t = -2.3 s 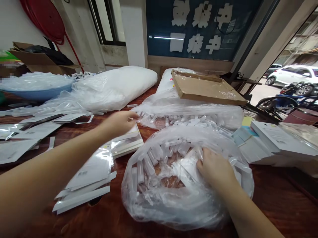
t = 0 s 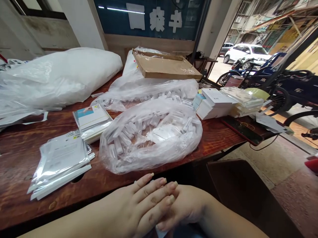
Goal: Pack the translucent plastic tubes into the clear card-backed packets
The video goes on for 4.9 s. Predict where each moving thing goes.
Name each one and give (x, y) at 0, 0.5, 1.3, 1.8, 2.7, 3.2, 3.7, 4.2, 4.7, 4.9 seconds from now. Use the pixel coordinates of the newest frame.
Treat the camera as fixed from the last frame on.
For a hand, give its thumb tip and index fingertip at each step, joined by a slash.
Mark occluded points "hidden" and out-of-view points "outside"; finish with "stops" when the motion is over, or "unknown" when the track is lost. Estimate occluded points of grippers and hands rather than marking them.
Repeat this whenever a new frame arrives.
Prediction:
clear card-backed packet: (64, 153) (64, 153) (65, 152) (69, 162) (81, 189) (86, 192) (86, 201) (104, 210) (116, 212) (112, 209)
bunch of translucent plastic tubes: (161, 231) (148, 234) (128, 217) (121, 216) outside (99, 237) (114, 226) outside outside outside
left hand: (149, 212)/(173, 201) (134, 223)/(146, 186) (64, 168)/(61, 156) unknown
right hand: (161, 236)/(149, 227) (148, 218)/outside (123, 233)/(114, 230) (112, 232)/(107, 228) outside outside (115, 234)/outside outside outside/(136, 193) outside/(131, 183)

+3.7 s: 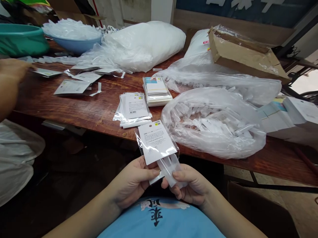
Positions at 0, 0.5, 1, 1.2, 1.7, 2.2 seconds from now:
clear card-backed packet: (156, 142) (166, 155) (171, 162) (170, 158) (165, 157) (163, 154)
bunch of translucent plastic tubes: (170, 169) (176, 195) (174, 198) (171, 191) hidden hidden
left hand: (162, 170)/(167, 155) (169, 206)/(183, 181) (164, 214)/(185, 188) (163, 208)/(182, 179) (164, 207)/(183, 180) (162, 198)/(177, 163)
right hand: (171, 174)/(163, 177) (170, 191)/(163, 179) (183, 207)/(185, 159) (175, 220)/(185, 149) (174, 180)/(176, 147) (178, 172)/(170, 147)

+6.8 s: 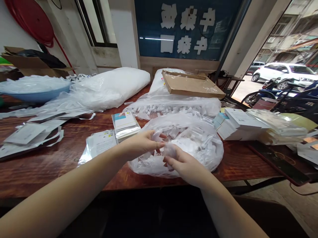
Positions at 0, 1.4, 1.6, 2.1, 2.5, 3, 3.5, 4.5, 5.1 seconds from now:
clear card-backed packet: (102, 143) (102, 143) (102, 143) (103, 160) (107, 179) (106, 173) (89, 178) (112, 189) (105, 195)
bunch of translucent plastic tubes: (168, 150) (180, 156) (175, 172) (133, 210) (127, 218) (125, 202) (119, 199) outside (134, 234)
left hand: (167, 144)/(168, 138) (151, 106)/(148, 100) (116, 131)/(116, 127) (108, 180)/(110, 166) (111, 204)/(117, 185) (105, 192)/(114, 172) (106, 193)/(109, 174) outside/(138, 209) outside/(139, 208)
right hand: (166, 157)/(163, 150) (178, 153)/(170, 150) (171, 169)/(164, 164) (126, 225)/(121, 223) (118, 234)/(116, 233) (119, 206)/(114, 208) (118, 201)/(109, 210) outside (135, 205)/(129, 230)

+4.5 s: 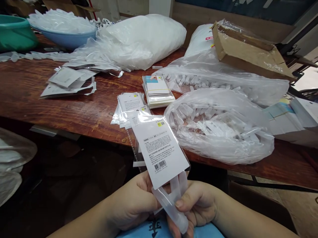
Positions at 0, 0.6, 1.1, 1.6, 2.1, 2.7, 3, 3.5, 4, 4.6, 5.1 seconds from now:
clear card-backed packet: (159, 151) (155, 154) (164, 171) (171, 171) (175, 175) (175, 171) (180, 174) (177, 171) (173, 166) (170, 167) (166, 161)
bunch of translucent plastic tubes: (174, 197) (175, 193) (187, 224) (195, 227) (193, 220) (191, 208) (191, 215) (186, 211) (194, 212) hidden hidden
left hand: (175, 205)/(183, 176) (179, 203)/(190, 177) outside/(195, 191) (186, 234)/(198, 190) (191, 226)/(201, 201) (181, 232)/(199, 202) (180, 236)/(201, 201) (185, 230)/(196, 206) (194, 215)/(201, 193) outside/(205, 201) (180, 206)/(185, 174)
right hand: (178, 201)/(170, 222) (176, 171)/(167, 187) (183, 200)/outside (192, 207)/outside (207, 228)/(196, 173) (192, 212)/(189, 173) (206, 217)/(194, 178) (195, 234)/(191, 211) (203, 237)/(209, 235) (192, 189)/(180, 167) (189, 176)/(179, 163)

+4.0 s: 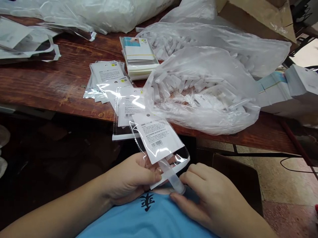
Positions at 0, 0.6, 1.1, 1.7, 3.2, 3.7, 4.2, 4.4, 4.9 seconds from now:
clear card-backed packet: (158, 139) (156, 140) (153, 136) (153, 138) (8, 33) stops
bunch of translucent plastic tubes: hidden hidden hidden hidden hidden hidden hidden (219, 86) (168, 125)
left hand: (168, 177)/(178, 159) (159, 197)/(180, 165) (155, 171)/(165, 144) (161, 168)/(166, 146) (166, 40)/(163, 38) unknown
right hand: (177, 195)/(183, 192) (171, 157)/(162, 138) (170, 146)/(161, 134) (161, 152)/(155, 128) (172, 97)/(167, 90) unknown

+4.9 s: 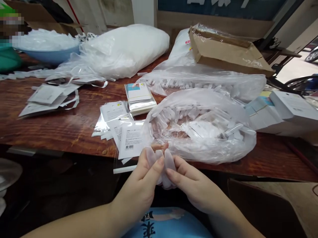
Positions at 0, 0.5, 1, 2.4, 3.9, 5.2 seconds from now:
clear card-backed packet: (133, 139) (133, 139) (136, 139) (131, 134) (141, 146) (140, 162)
bunch of translucent plastic tubes: (161, 165) (161, 181) (155, 182) (142, 163) (149, 175) (138, 203)
left hand: (163, 154)/(165, 145) (162, 172)/(154, 154) (132, 157)/(135, 140) (124, 159)/(90, 136) (132, 196)/(152, 161) outside/(151, 197)
right hand: (167, 168)/(158, 164) (157, 191)/(149, 175) (147, 187)/(141, 181) (130, 169)/(133, 161) (167, 164)/(174, 151) (149, 207)/(150, 156)

